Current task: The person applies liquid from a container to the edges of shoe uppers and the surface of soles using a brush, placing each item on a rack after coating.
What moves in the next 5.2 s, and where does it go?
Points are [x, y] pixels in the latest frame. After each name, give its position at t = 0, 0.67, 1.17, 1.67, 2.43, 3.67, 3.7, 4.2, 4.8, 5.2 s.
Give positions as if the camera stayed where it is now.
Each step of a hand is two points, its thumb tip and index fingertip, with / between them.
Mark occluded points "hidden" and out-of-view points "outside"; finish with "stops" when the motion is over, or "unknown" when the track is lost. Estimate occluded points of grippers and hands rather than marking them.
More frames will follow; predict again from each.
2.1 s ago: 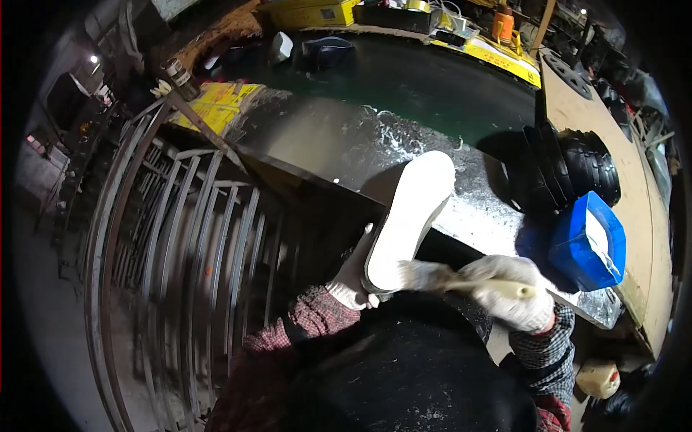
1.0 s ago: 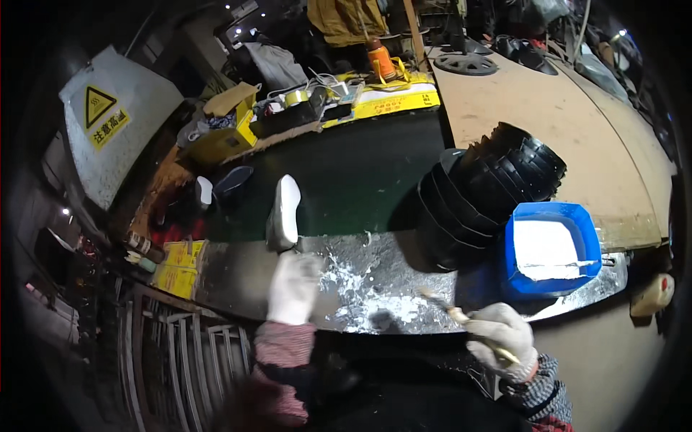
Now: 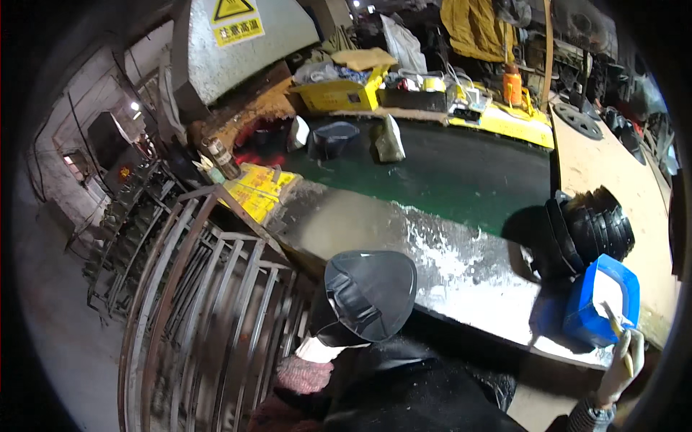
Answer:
wooden-handled glue brush: [617, 327] [497, 249] [460, 330] [517, 273] [459, 311] [637, 312] [651, 292] [634, 320] [475, 299] [440, 322]
black shoe upper: [364, 297] [397, 277] [421, 262] [406, 276] [380, 148] stops
white shoe sole: hidden hidden hidden hidden hidden [325, 325] [325, 316] [398, 296] [403, 321] [423, 311]
left hand: [349, 310]/[342, 290] [397, 296]/[396, 276] [398, 274]/[395, 281] [400, 292]/[403, 283] [322, 378]/[322, 369] [304, 370]/[333, 356] [306, 369]/[338, 354] [383, 321]/[421, 324] [390, 309]/[419, 307] [379, 316]/[420, 322]
right hand: [628, 333]/[626, 329] [501, 268]/[494, 257] [472, 350]/[469, 336] [525, 302]/[526, 282] [482, 326]/[484, 310] [620, 310]/[626, 296] [636, 311]/[639, 300] [641, 316]/[636, 318] [483, 306]/[475, 299] [442, 330]/[443, 318]

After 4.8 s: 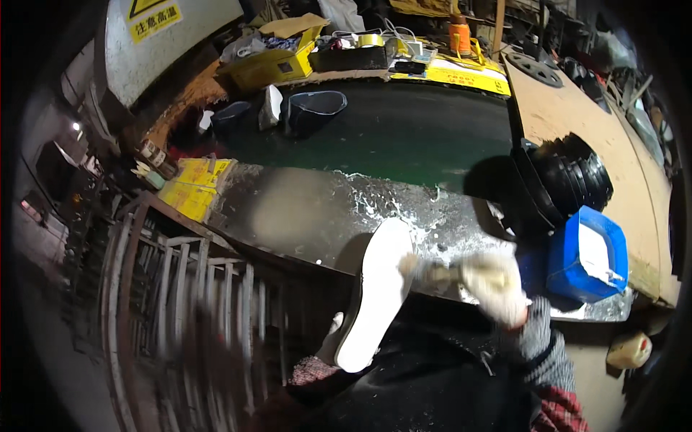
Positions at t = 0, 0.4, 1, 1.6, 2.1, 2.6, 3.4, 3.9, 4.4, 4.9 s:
wooden-handled glue brush: [449, 274] [409, 309] [466, 240] [431, 263] hidden hidden [623, 304] [474, 218] [343, 322] [478, 296]
white shoe sole: [375, 294] [388, 285] [377, 280] [341, 170] [327, 116] stops
black shoe upper: [521, 200] [521, 200] [521, 200] [521, 200] [521, 200] [399, 154] [349, 207] [361, 263] [403, 232] [413, 238]
left hand: [353, 292]/[384, 285] [342, 301]/[390, 301] [332, 293]/[375, 303] [323, 179]/[344, 189] [516, 203]/[515, 210] [389, 182]/[389, 176] [340, 201]/[351, 186] [370, 283]/[375, 269] [403, 279]/[404, 275] [385, 256]/[383, 254]
right hand: [460, 282]/[449, 273] [412, 319]/[413, 303] [467, 257]/[461, 245] [445, 292]/[434, 268] unknown

